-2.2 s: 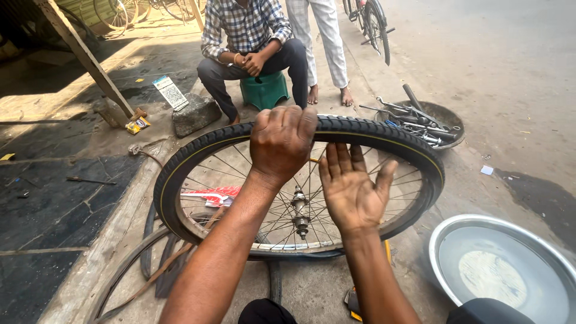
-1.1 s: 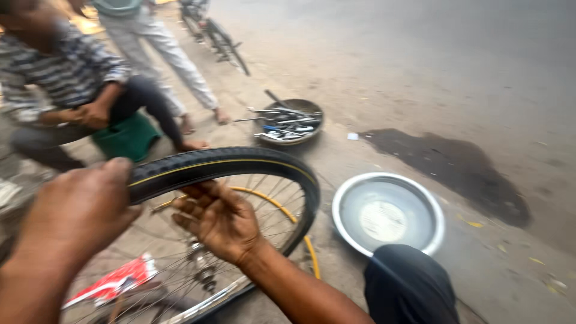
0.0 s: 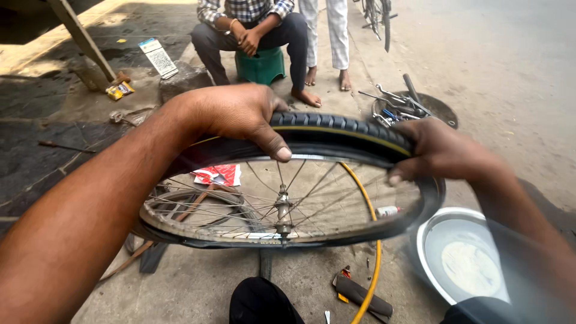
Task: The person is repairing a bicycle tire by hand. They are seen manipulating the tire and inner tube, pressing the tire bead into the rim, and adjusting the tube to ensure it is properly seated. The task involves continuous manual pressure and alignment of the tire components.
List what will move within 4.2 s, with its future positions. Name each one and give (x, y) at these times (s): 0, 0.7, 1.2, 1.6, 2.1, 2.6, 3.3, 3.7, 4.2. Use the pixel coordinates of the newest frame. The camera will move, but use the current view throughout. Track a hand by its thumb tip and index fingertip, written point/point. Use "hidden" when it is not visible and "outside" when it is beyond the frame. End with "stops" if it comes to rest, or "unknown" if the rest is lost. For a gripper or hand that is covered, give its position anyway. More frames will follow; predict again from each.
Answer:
bicycle wheel with black yellow-striped tire: (284, 202) (284, 188) (294, 194) (300, 193) (279, 198) (276, 191) (296, 204) (309, 203) (311, 195)
left hand: (283, 163)/(281, 137) (303, 117)/(289, 87) (311, 123)/(306, 94) (321, 106)/(318, 103) (285, 147)/(273, 122) (217, 129)/(193, 104) (288, 151)/(283, 119) (233, 166)/(200, 144) (237, 183)/(230, 167)
right hand: (386, 186)/(377, 156) (360, 124)/(387, 96) (411, 148)/(377, 133) (407, 149)/(376, 129) (340, 136)/(358, 99) (352, 113)/(358, 108) (302, 129)/(338, 108) (343, 113)/(376, 99) (281, 132)/(316, 106)

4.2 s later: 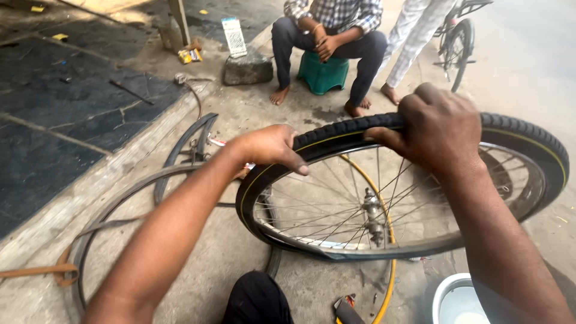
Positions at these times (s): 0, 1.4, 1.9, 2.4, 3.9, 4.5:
bicycle wheel with black yellow-striped tire: (376, 207) (387, 190) (389, 191) (394, 196) (420, 194) (404, 195)
left hand: (305, 170)/(299, 153) (404, 119)/(423, 93) (393, 115)/(407, 87) (389, 129)/(395, 108) (335, 156)/(324, 128) (304, 172)/(296, 145)
right hand: (370, 135)/(414, 121) (346, 147)/(344, 136) (330, 158)/(323, 145) (342, 165)/(327, 150) (423, 161)/(424, 151) (355, 143)/(345, 138)

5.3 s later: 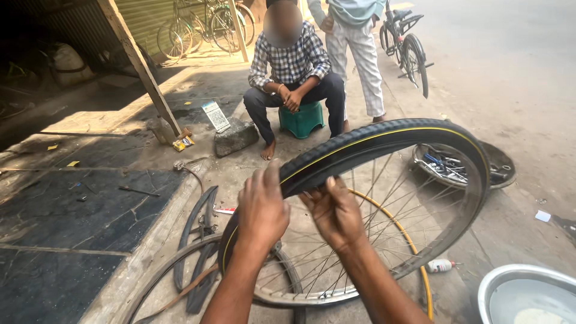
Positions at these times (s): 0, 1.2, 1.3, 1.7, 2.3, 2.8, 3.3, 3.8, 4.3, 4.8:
bicycle wheel with black yellow-striped tire: (351, 221) (367, 225) (365, 223) (370, 223) (361, 220) (359, 218) (368, 222) (366, 224) (359, 225) (354, 230)
left hand: (282, 203)/(272, 164) (298, 197)/(288, 150) (298, 200)/(286, 151) (292, 190)/(285, 148) (279, 169)/(275, 152) (267, 178)/(263, 156) (281, 186)/(268, 149) (312, 151)/(311, 134) (301, 151)/(301, 139) (305, 168)/(291, 145)
right hand: (329, 184)/(316, 172) (320, 160)/(316, 153) (317, 162)/(312, 154) (324, 173)/(311, 162) (312, 158)/(302, 156) (316, 174)/(298, 166) (339, 176)/(304, 160) (360, 170)/(303, 164) (383, 170)/(357, 148) (379, 169)/(350, 146)

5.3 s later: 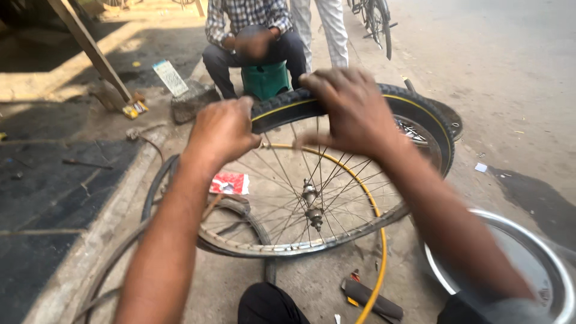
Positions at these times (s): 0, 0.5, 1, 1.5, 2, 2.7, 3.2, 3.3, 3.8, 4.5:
bicycle wheel with black yellow-striped tire: (312, 193) (298, 204) (321, 197) (307, 195) (326, 187) (324, 186) (322, 183) (321, 183) (315, 197) (322, 194)
left hand: (256, 138)/(246, 118) (267, 149)/(252, 115) (237, 176)/(210, 157) (257, 137)/(241, 106) (321, 87)/(317, 84) (304, 90)/(299, 85) (295, 108)/(282, 87) (291, 112)/(279, 92) (287, 139)/(278, 122) (271, 132)/(248, 112)
right hand: (293, 150)/(311, 88) (309, 113)/(330, 93) (380, 87)/(391, 69) (408, 112)/(404, 108) (374, 107)/(364, 100) (357, 114)/(342, 92) (350, 111)/(326, 94) (338, 116)/(322, 107) (313, 124)/(341, 95) (357, 109)/(361, 88)

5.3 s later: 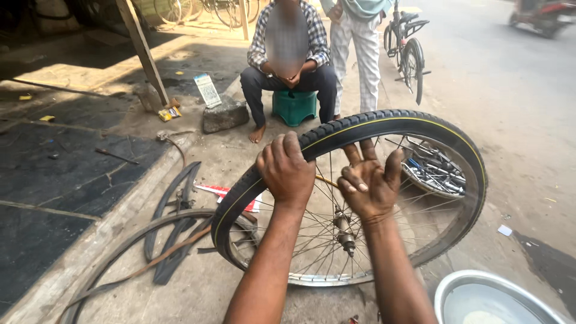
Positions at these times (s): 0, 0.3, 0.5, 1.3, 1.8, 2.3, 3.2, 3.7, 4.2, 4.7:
bicycle wheel with black yellow-striped tire: (345, 223) (340, 217) (342, 220) (340, 221) (352, 223) (347, 218) (351, 203) (348, 208) (332, 223) (342, 222)
left hand: (306, 149)/(292, 134) (300, 149)/(291, 130) (297, 150)/(292, 134) (304, 176)/(287, 154) (260, 196)/(236, 182) (245, 206)/(222, 193) (287, 151)/(284, 134) (286, 165)/(271, 130) (286, 178)/(277, 177) (247, 187)/(260, 190)
right hand: (401, 151)/(362, 130) (375, 146)/(354, 130) (353, 159)/(357, 138) (343, 150)/(369, 134) (372, 130)/(395, 116) (387, 117)/(399, 106) (364, 153)/(333, 136) (333, 148)/(319, 140) (281, 224)/(273, 198) (289, 210)/(264, 197)

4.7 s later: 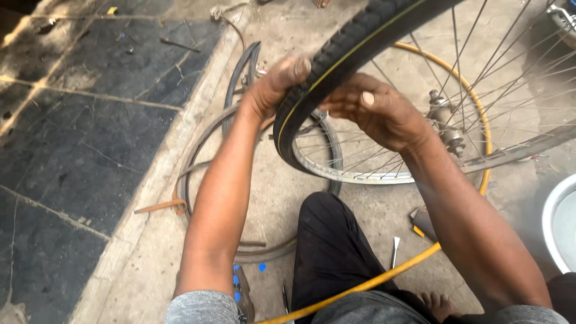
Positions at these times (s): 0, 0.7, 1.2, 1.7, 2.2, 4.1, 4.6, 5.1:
bicycle wheel with black yellow-striped tire: (443, 112) (448, 102) (482, 78) (486, 102) (489, 115) (440, 136) hidden hidden
left hand: (303, 66)/(322, 68) (301, 81)/(305, 78) (337, 71)/(308, 14) (367, 38)/outside (439, 7)/outside (397, 33)/(383, 1) unknown
right hand: (362, 98)/(328, 79) (366, 104)/(331, 82) (437, 58)/(403, 13) (478, 26)/outside (566, 9)/outside (422, 56)/(416, 32) (413, 164)/(421, 160) (396, 258)/(399, 255)

